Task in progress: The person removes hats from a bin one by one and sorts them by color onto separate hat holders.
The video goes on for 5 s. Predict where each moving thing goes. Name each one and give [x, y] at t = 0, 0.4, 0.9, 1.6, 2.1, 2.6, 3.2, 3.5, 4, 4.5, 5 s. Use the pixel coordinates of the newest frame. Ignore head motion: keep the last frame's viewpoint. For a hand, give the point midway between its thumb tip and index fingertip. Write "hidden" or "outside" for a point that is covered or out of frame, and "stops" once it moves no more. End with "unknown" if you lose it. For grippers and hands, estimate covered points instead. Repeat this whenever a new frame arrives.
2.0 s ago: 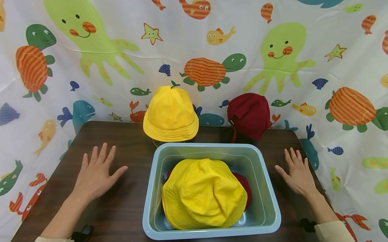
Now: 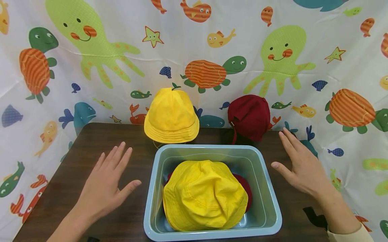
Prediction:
left hand: [127, 164] [133, 167] [138, 173] [144, 183] stops
right hand: [260, 147] [249, 150] [237, 155] [224, 164] [214, 170] [207, 170] [201, 177] [202, 181] [202, 181] [203, 180] [204, 174]

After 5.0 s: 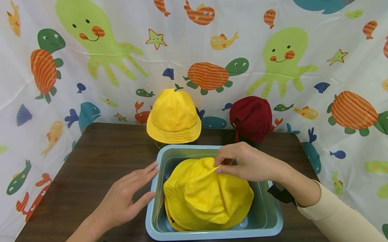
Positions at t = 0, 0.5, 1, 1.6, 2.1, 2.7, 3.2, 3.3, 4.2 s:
plain yellow bucket hat: [208, 192] [210, 188] [211, 184] [211, 175] [208, 163] [203, 143] [200, 131] [200, 127] [191, 107]
right hand: [205, 171] [209, 163] [213, 159] [214, 150] [213, 133] [209, 111] [206, 95] [205, 91] [192, 65]

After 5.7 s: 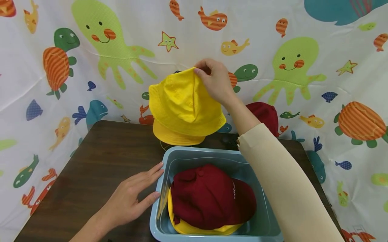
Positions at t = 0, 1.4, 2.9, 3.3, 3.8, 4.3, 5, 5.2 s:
plain yellow bucket hat: [186, 105] [181, 116] stops
right hand: [182, 72] [176, 86] [190, 92] [195, 105] [200, 122] [202, 140] [197, 166] [195, 170]

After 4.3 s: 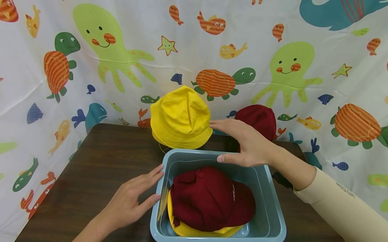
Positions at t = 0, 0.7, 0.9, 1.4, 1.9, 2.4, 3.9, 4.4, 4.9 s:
right hand: [201, 141] [196, 168] [195, 171] [192, 181] [193, 181] [192, 182] [199, 177] [203, 177] [208, 172]

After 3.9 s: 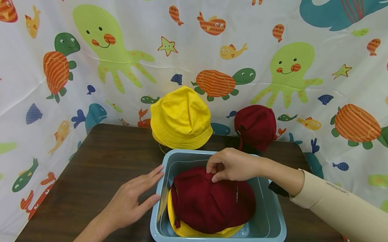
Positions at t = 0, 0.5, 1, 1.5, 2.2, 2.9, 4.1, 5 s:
maroon baseball cap: [210, 200] [212, 199] [214, 196] [217, 189] [222, 179] [232, 160] [258, 122] [270, 112]
right hand: [199, 178] [203, 177] [208, 173] [217, 166] [228, 155] [243, 136] [271, 97] [280, 88]

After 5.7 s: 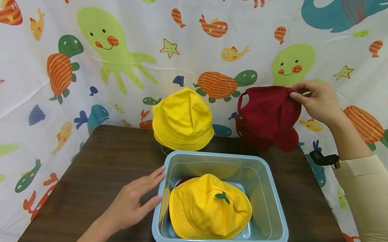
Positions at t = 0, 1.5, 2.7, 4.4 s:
maroon baseball cap: [270, 116] [263, 123] [260, 127] [259, 128]
right hand: [275, 94] [264, 105] [258, 108] [261, 110]

